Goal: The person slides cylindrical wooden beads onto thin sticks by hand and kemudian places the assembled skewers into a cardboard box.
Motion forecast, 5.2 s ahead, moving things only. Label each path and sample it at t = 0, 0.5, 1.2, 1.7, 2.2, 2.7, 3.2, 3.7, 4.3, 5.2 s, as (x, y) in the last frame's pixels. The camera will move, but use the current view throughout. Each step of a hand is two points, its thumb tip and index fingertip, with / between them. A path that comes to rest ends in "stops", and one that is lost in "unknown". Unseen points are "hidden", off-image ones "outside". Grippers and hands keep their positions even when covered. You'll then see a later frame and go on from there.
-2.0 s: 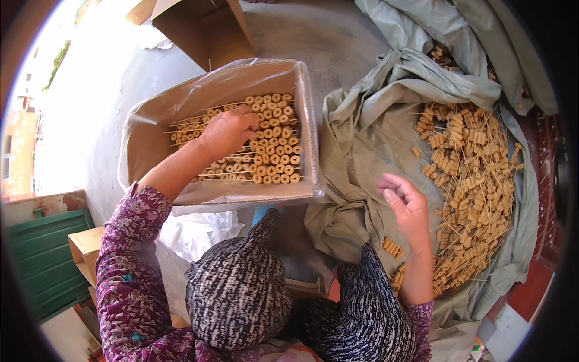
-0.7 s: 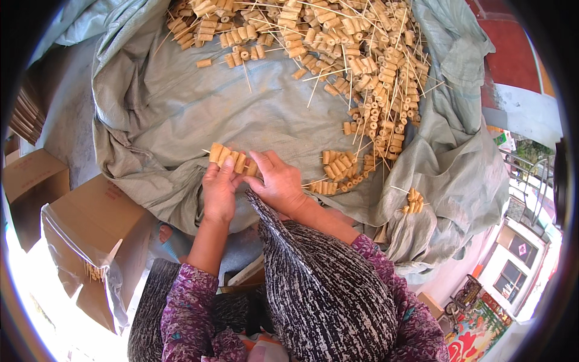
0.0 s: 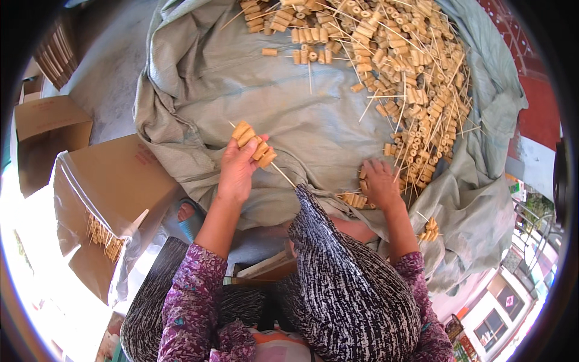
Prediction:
bunch of bead skewers: (253, 145) (252, 143) (277, 138) (286, 147) (271, 147) (266, 145) (273, 141) (271, 138) (260, 138) (261, 145)
skewer of tan beads: (365, 176) (377, 155) (294, 131) hidden hidden hidden hidden hidden hidden hidden
skewer of tan beads: hidden (372, 172) (372, 172) (372, 172) (372, 172) (365, 173) (279, 137) (273, 141) hidden hidden
skewer of tan beads: (355, 200) (355, 200) (355, 200) (355, 200) (355, 200) (355, 200) (355, 200) (354, 200) (354, 199) (251, 148)
left hand: (254, 139)/(254, 128) (238, 134)/(249, 126) (265, 126)/(272, 119) (276, 131)/(283, 124) (264, 133)/(259, 123) (255, 132)/(261, 123) (243, 123)/(269, 118) (265, 121)/(255, 112) (241, 120)/(259, 114) (251, 128)/(272, 128)
right hand: (368, 181)/(368, 161) (368, 158)/(374, 148) (290, 121)/(289, 124) (291, 132)/(292, 128) (307, 149)/(308, 138) (366, 175)/(369, 167) (280, 125)/(281, 120) (274, 126)/(276, 127) (361, 191)/(357, 187) (274, 185)/(268, 175)

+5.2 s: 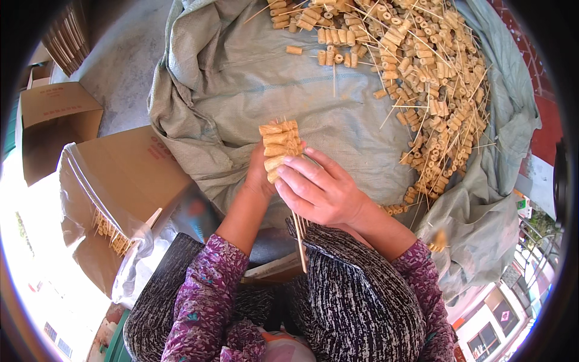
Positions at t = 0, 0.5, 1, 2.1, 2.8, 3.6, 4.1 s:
bunch of bead skewers: (281, 148) (281, 150) (271, 146) (268, 147) (273, 148) (276, 147) (281, 149)
skewer of tan beads: hidden (367, 207) hidden (388, 173) (347, 157) (321, 147) (305, 145)
left hand: (269, 128)/(290, 129) (265, 133)/(287, 127) (248, 132)/(269, 118) (249, 130)/(271, 123) (257, 131)/(274, 124) (263, 132)/(278, 114) (264, 134)/(281, 117)
right hand: (292, 190)/(287, 180) (292, 197)/(285, 184) (366, 210)/(363, 202) (384, 181)/(384, 174) (352, 170)/(346, 171) (317, 163)/(314, 158) (301, 165)/(297, 150)

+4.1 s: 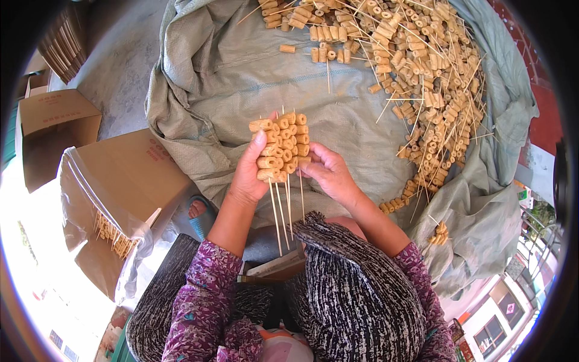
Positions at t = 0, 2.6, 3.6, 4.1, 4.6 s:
bunch of bead skewers: (279, 147) (105, 265) (127, 265) (128, 267) (132, 266)
left hand: (261, 132)/(277, 115) (146, 298)/(136, 294) (149, 298)/(139, 298) (111, 290)/(103, 282) (112, 251)/(118, 242)
right hand: (299, 162)/(295, 147) (118, 265)/(88, 250) (142, 266)/(119, 263) (136, 274)/(121, 264) (111, 265)/(109, 261)

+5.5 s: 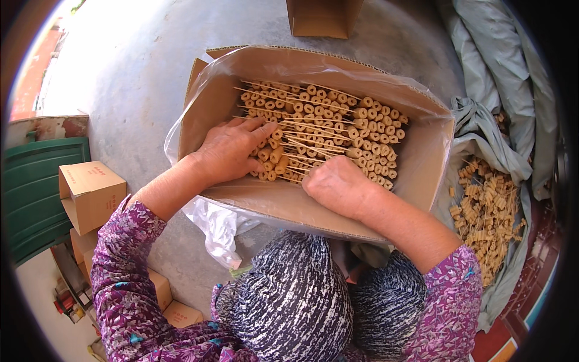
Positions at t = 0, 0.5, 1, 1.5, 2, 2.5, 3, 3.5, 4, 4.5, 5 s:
bunch of bead skewers: (270, 156) (270, 153) (269, 150) (271, 147) (262, 131) stops
bunch of bead skewers: hidden hidden hidden hidden hidden (395, 309) (395, 309) (403, 294) (432, 244) (424, 238) (421, 239)
left hand: (258, 167)/(273, 121) (261, 162)/(270, 117) (258, 163)/(274, 119) (257, 163)/(278, 112) (248, 153)/(260, 97) (304, 140)/(325, 81) (400, 280)/(426, 277) (408, 260)/(419, 246) (421, 231)/(422, 230) (414, 222)/(417, 220) (412, 223)/(414, 220)
right hand: (322, 186)/(322, 186) (312, 180)/(303, 174) (306, 173)/(295, 165) (354, 110)/(350, 102) (453, 180)/(450, 169) (438, 276)/(438, 271) (358, 299)/(358, 295) (393, 294)/(397, 294) (428, 277)/(429, 274) (418, 281)/(415, 278) (424, 276)/(421, 273)

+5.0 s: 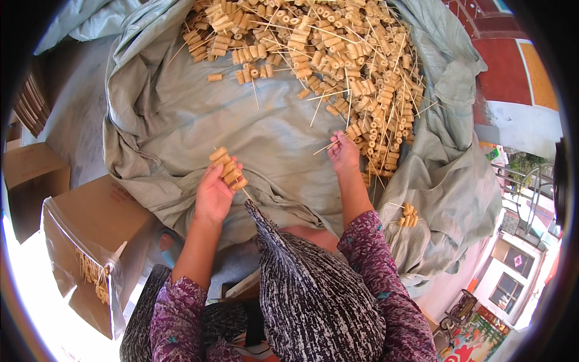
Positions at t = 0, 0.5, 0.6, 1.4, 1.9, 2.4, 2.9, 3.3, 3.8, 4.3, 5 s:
bunch of bead skewers: (229, 169) (221, 164) (220, 163) (217, 164) (213, 164) (205, 166) (201, 164) (202, 163) (222, 161) (220, 163) (189, 155)
skewer of tan beads: (356, 130) (286, 163) (273, 164) (244, 184) (237, 172) (230, 162) hidden hidden hidden hidden hidden
skewer of tan beads: hidden hidden hidden (264, 155) (264, 155) (264, 155) (264, 155) (266, 147) (240, 150) hidden hidden
left hand: (217, 165)/(223, 153) (208, 157)/(222, 149) (206, 155)/(222, 147) (207, 152)/(223, 148) (200, 154)/(217, 147) (194, 154)/(208, 144) (199, 154)/(208, 144) (201, 154)/(209, 142) (219, 158)/(224, 144) (214, 157)/(226, 145) (182, 148)/(197, 133)
right hand: (338, 132)/(333, 134) (278, 193)/(275, 197) (268, 197)/(266, 200) (254, 210)/(255, 209) (245, 200)/(253, 203) (240, 192)/(245, 194) (253, 176)/(256, 175) (276, 158)/(274, 141) (245, 148)/(238, 140) (251, 158)/(252, 145) (324, 154)/(324, 150)

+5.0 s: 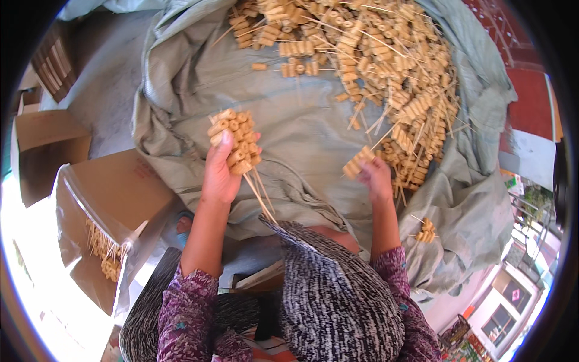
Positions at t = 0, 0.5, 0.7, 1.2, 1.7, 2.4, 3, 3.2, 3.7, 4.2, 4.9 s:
bunch of bead skewers: (235, 140) (244, 149) (245, 147) (258, 142) (23, 172) (88, 263) (93, 261) (94, 260) (98, 265) (98, 264) (101, 260)
skewer of tan beads: (359, 162) (246, 150) (238, 150) hidden hidden hidden hidden hidden hidden hidden hidden
left hand: (226, 132)/(241, 119) (217, 135)/(251, 132) (214, 138)/(251, 134) (259, 149)/(262, 111) unknown
right hand: (360, 161)/(359, 156) (255, 166)/(245, 157) (245, 171)/(232, 162) (288, 135)/(275, 113) (21, 228)/(31, 123) (102, 255)/(71, 259) (104, 251)/(82, 260) (106, 253)/(83, 258) (108, 255)/(85, 264) (108, 256)/(87, 262) (106, 260)/(87, 250)

